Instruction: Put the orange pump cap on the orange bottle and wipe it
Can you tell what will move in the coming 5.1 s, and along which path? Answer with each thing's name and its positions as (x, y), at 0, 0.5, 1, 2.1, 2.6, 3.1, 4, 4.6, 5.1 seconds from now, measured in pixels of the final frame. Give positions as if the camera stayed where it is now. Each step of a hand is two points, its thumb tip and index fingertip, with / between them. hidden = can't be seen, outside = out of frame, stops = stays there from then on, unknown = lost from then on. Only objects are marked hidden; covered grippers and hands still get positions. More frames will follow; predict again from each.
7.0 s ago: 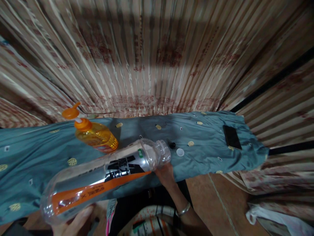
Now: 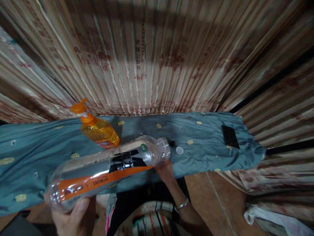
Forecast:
left hand: (93, 188)/(68, 172) (91, 191)/(75, 175) unknown

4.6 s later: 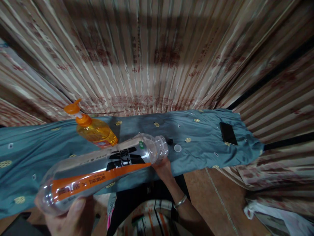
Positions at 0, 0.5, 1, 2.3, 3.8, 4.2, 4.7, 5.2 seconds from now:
clear plastic bottle with orange and silver label: (105, 169) (105, 169) (105, 169) (107, 168) (114, 165) stops
left hand: (88, 192)/(54, 175) (90, 190)/(58, 176) (87, 191)/(58, 177) (90, 190)/(54, 176) (86, 185)/(64, 175) (83, 185)/(64, 171) (86, 185)/(66, 172) (83, 184)/(64, 173)
right hand: (150, 158)/(154, 151) (150, 158)/(153, 152) (150, 158)/(154, 150) (150, 158)/(154, 151) (151, 158)/(153, 153) (151, 158)/(153, 156) (151, 159)/(152, 157) (151, 158)/(153, 154)

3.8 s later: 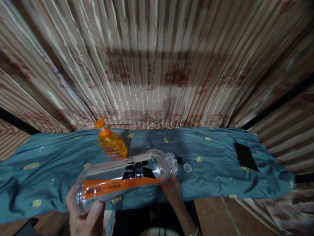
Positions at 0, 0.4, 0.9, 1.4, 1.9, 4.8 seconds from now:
left hand: (101, 194)/(82, 181) (100, 193)/(84, 178) (102, 194)/(85, 179) (100, 193)/(84, 179) (101, 193)/(82, 179) (102, 194)/(90, 179)

